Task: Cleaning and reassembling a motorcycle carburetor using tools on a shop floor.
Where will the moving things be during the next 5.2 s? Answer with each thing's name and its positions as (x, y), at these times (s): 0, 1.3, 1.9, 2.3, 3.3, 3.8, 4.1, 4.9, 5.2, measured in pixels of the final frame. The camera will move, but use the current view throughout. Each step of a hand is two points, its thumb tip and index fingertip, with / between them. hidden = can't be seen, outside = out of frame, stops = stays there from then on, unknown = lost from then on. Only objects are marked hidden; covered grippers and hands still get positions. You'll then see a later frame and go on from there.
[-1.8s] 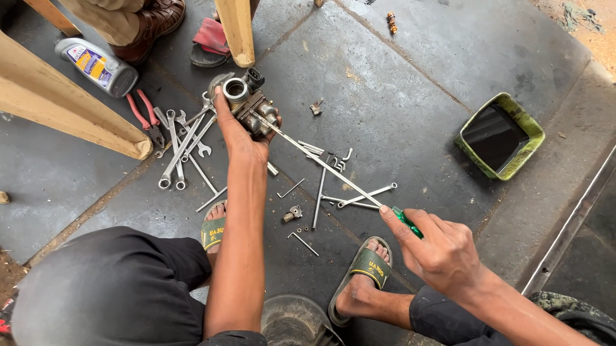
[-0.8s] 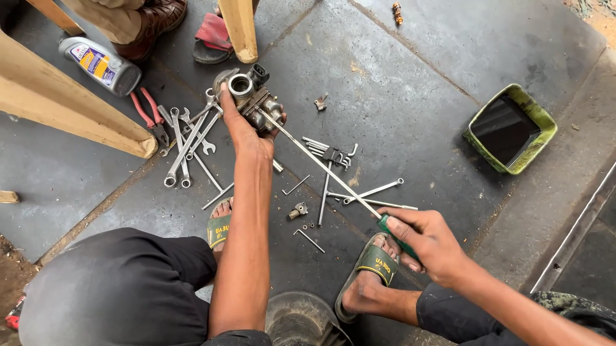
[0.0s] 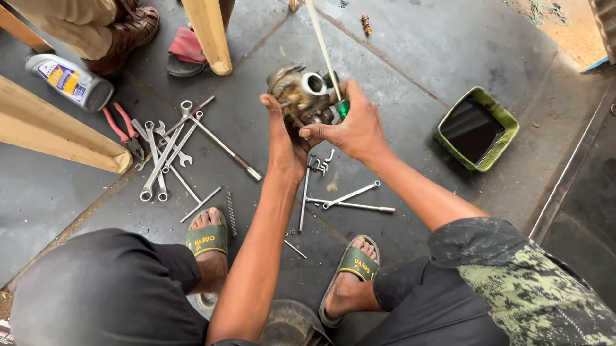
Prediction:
metal carburetor: (301, 98) (237, 107) (236, 107) (234, 108) (236, 108) (240, 108) (247, 103) (250, 96) (254, 99)
long green-handled screwdriver: (325, 56) (327, 159) (342, 162) (335, 159) (352, 168) (354, 166) (371, 150) (367, 170) (364, 169)
left hand: (259, 101)/(305, 96) (204, 109)/(232, 95) (208, 103)/(231, 95) (208, 101)/(228, 95) (219, 100)/(246, 105) (220, 98)/(247, 106) (215, 94)/(246, 93) (218, 104)/(245, 94) (216, 108)/(252, 89)
right hand: (301, 136)/(335, 102) (372, 210)/(358, 172) (395, 209)/(386, 177) (410, 212)/(398, 187) (408, 198)/(390, 186) (400, 204)/(391, 183) (426, 180)/(412, 171) (425, 200)/(415, 176) (420, 199)/(409, 176)

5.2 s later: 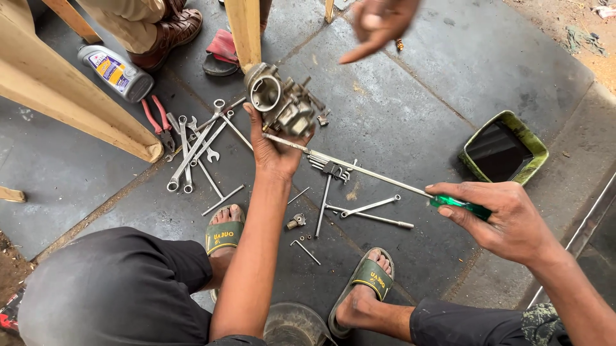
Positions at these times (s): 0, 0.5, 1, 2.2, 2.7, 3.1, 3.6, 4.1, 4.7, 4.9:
metal carburetor: (280, 100) (272, 90) (263, 96) (253, 97) (238, 107) (242, 109) (245, 110) (245, 106) (245, 102) (244, 101)
long green-handled screwdriver: (385, 179) (372, 173) (369, 170) (356, 173) (325, 179) (326, 179) (334, 197) (344, 185) (335, 190) (340, 196)
left hand: (243, 106)/(279, 91) (243, 104)/(264, 94) (233, 111)/(255, 97) (227, 111)/(248, 97) (213, 107)/(227, 97) (224, 107)/(235, 101) (235, 103)/(230, 100) (238, 97)/(225, 101) (243, 89)/(222, 90) (244, 89)/(216, 94)
right hand: (441, 215)/(430, 190) (428, 209)/(420, 187) (429, 211)/(423, 188) (407, 219)/(401, 193) (372, 230)/(365, 203) (375, 232)/(363, 203) (375, 226)/(353, 216) (376, 228)/(370, 201) (366, 239)/(356, 213) (369, 232)/(352, 212)

